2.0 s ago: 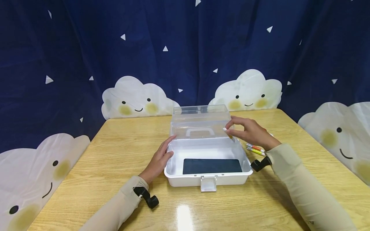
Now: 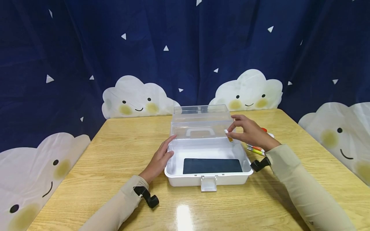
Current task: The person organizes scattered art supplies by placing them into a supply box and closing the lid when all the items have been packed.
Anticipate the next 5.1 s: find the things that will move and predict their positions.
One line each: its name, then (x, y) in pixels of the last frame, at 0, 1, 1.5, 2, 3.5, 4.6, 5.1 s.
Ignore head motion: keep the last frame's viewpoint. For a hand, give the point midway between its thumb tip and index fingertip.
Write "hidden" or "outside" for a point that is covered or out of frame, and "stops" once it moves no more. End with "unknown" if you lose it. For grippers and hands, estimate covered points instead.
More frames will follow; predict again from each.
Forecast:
right hand: (229, 135) (231, 136) (233, 135) (239, 135) (251, 137) (257, 142) (258, 144)

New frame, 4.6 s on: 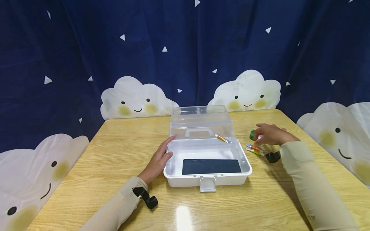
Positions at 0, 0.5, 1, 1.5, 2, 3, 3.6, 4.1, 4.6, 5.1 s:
red and white pen: (255, 148) (255, 148) (255, 148) (255, 148) (255, 148) (253, 147) (253, 146) (253, 146) (252, 141) (250, 137)

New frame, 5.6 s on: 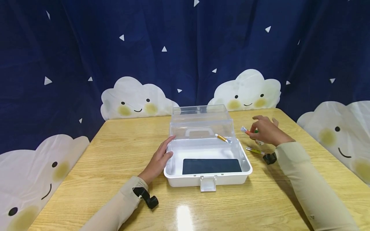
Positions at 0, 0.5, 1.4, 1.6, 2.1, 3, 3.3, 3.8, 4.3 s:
red and white pen: (249, 133) (247, 130) (243, 125) (241, 125) (238, 126) (230, 129) (228, 131) (226, 135) (225, 139)
right hand: (253, 136) (250, 134) (247, 129) (244, 129) (240, 129) (233, 132) (231, 134) (229, 139) (229, 141)

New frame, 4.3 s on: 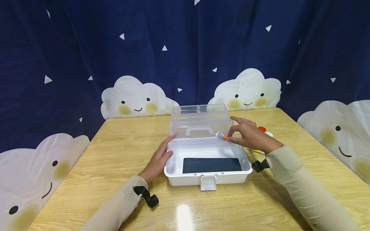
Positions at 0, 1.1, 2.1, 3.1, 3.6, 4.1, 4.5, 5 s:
right hand: (229, 140) (229, 142) (230, 141) (244, 138) (250, 140) (254, 141) (255, 141) (257, 144)

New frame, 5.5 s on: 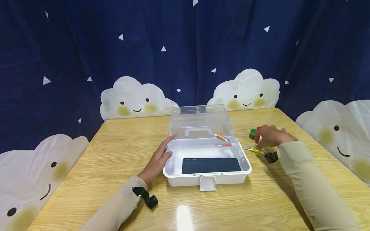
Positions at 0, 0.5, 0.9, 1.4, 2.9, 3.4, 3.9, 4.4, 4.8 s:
yellow and white pen: (255, 151) (255, 151) (255, 151) (255, 151) (253, 150) (253, 148) (251, 143) (248, 139) (247, 136)

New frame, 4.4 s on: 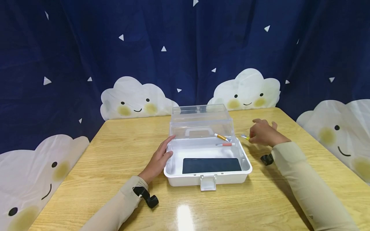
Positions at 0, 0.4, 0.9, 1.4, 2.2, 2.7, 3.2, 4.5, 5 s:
yellow and white pen: (249, 139) (247, 136) (245, 133) (242, 128) (235, 126) (231, 129) (229, 130) (225, 138) (225, 138)

